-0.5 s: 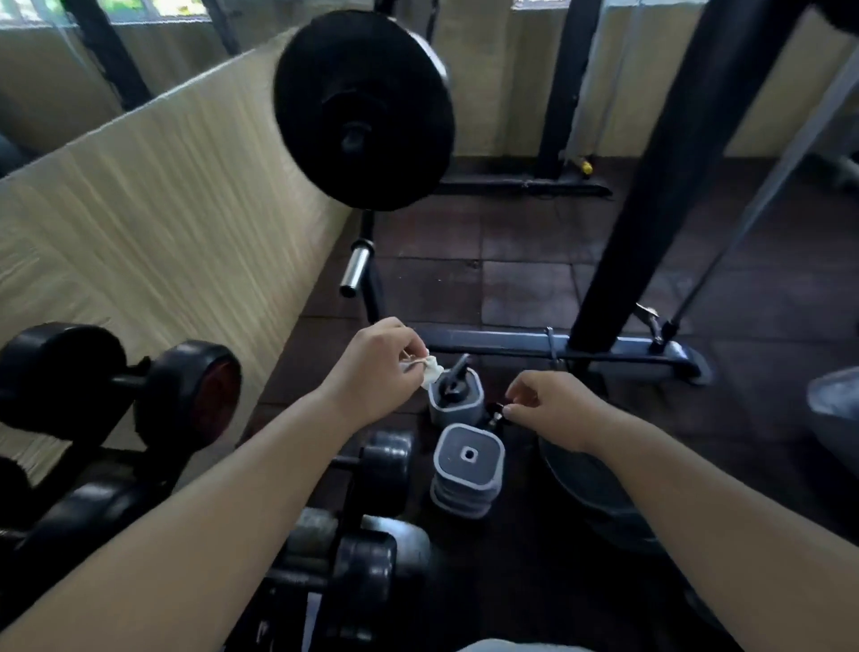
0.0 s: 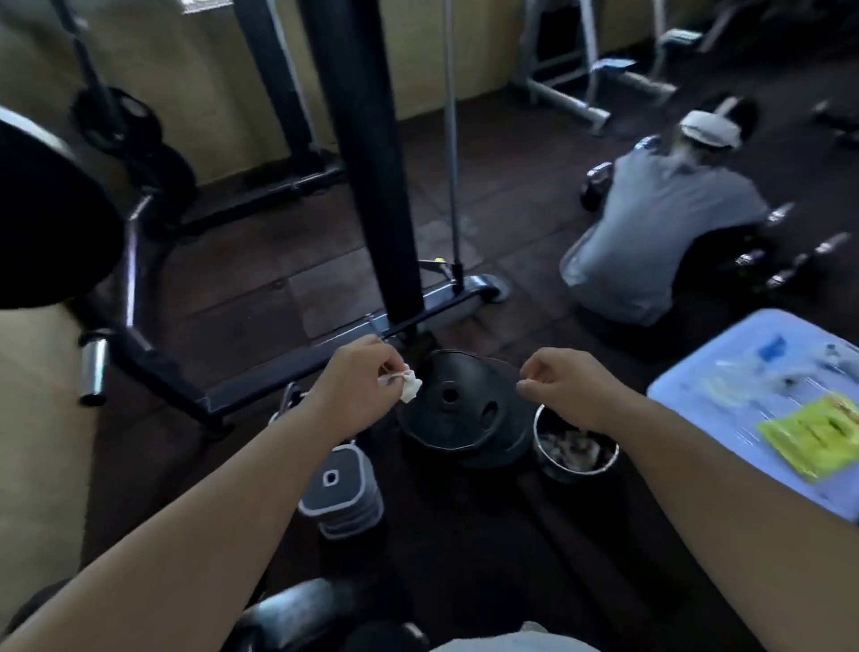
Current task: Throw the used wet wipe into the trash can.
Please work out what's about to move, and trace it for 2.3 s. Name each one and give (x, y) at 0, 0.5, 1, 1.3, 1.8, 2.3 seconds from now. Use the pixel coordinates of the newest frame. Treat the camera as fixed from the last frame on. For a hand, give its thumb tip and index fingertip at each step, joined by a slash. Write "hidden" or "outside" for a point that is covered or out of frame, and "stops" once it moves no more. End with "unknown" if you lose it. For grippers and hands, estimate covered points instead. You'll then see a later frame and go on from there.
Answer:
crumpled white wet wipe: (408, 384) (492, 322) (529, 338) (561, 361) (567, 401) hidden
left hand: (392, 381)/(401, 380) (485, 314)/(488, 315) (524, 332)/(528, 330) (559, 353)/(561, 352) (568, 396)/(566, 396) (563, 394)/(564, 392)
right hand: (517, 388)/(523, 383) (634, 387)/(642, 389) (616, 385)/(622, 387) (608, 391)/(613, 393) (591, 428)/(593, 429) (592, 428)/(594, 429)

